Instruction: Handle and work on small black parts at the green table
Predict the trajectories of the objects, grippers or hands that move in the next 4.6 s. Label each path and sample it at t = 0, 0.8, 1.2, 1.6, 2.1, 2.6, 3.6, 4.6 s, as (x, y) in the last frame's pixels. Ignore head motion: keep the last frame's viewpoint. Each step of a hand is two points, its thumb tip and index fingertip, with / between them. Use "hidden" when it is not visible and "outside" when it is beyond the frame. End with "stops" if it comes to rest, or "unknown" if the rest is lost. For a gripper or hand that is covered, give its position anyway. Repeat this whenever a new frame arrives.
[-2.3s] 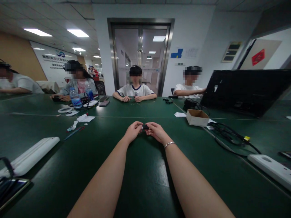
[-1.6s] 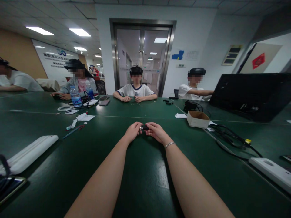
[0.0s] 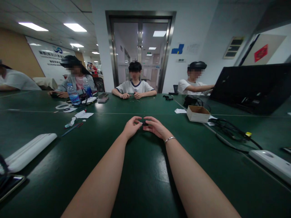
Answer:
left hand: (142, 123)/(142, 119) (145, 123)/(143, 123) (141, 119)/(141, 124) (141, 119)/(140, 125) (139, 118)/(139, 125) (140, 118)/(139, 125) (139, 117)/(138, 126) (140, 120)/(140, 125)

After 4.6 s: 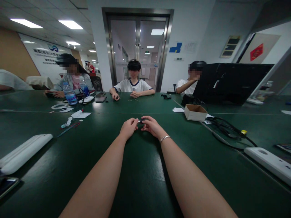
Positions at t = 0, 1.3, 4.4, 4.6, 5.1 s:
left hand: (138, 119)/(137, 125) (139, 120)/(138, 124) (126, 126)/(120, 114) (147, 117)/(144, 112) (139, 123)/(140, 121)
right hand: (142, 122)/(143, 118) (141, 122)/(142, 119) (140, 127)/(142, 125) (140, 126)/(142, 124) (141, 124)/(141, 122)

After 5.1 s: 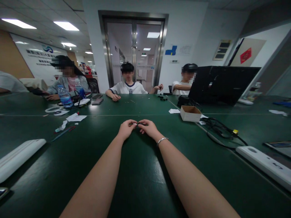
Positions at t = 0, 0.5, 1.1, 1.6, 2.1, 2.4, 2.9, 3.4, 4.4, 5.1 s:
left hand: (136, 125)/(137, 123) (136, 125)/(136, 122) (135, 122)/(135, 123) (135, 121)/(135, 124) (135, 120)/(134, 126) (135, 119)/(133, 128) (134, 119)/(134, 129) (135, 118)/(134, 128) (134, 117)/(134, 127) (136, 122)/(137, 124)
right hand: (138, 126)/(137, 124) (141, 126)/(139, 120) (142, 124)/(141, 120) (141, 124)/(140, 120) (141, 124)/(140, 120) (141, 125)/(140, 120) (141, 125)/(140, 120) (141, 125)/(140, 120) (141, 123)/(141, 118) (143, 122)/(142, 121)

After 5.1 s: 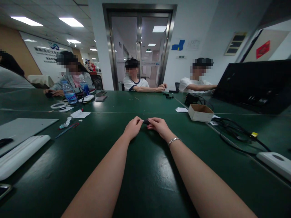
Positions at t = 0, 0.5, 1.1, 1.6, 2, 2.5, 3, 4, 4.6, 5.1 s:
left hand: (142, 120)/(142, 122) (143, 120)/(142, 124) (139, 113)/(140, 121) (144, 119)/(143, 119) (141, 119)/(142, 118) (140, 120)/(142, 118) (140, 119)/(141, 117) (140, 121)/(143, 118) (141, 119)/(144, 118) (140, 121)/(144, 120)

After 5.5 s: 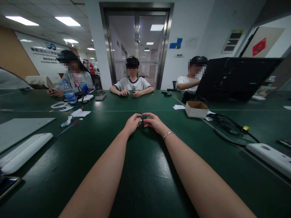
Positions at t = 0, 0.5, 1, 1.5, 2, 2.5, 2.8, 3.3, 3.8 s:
right hand: (144, 121)/(142, 115) (144, 121)/(143, 115) (144, 121)/(142, 116) (144, 121)/(142, 116) (144, 121)/(142, 116) (143, 121)/(142, 116) (143, 121)/(142, 117) (138, 125)/(140, 122) (139, 123)/(140, 120)

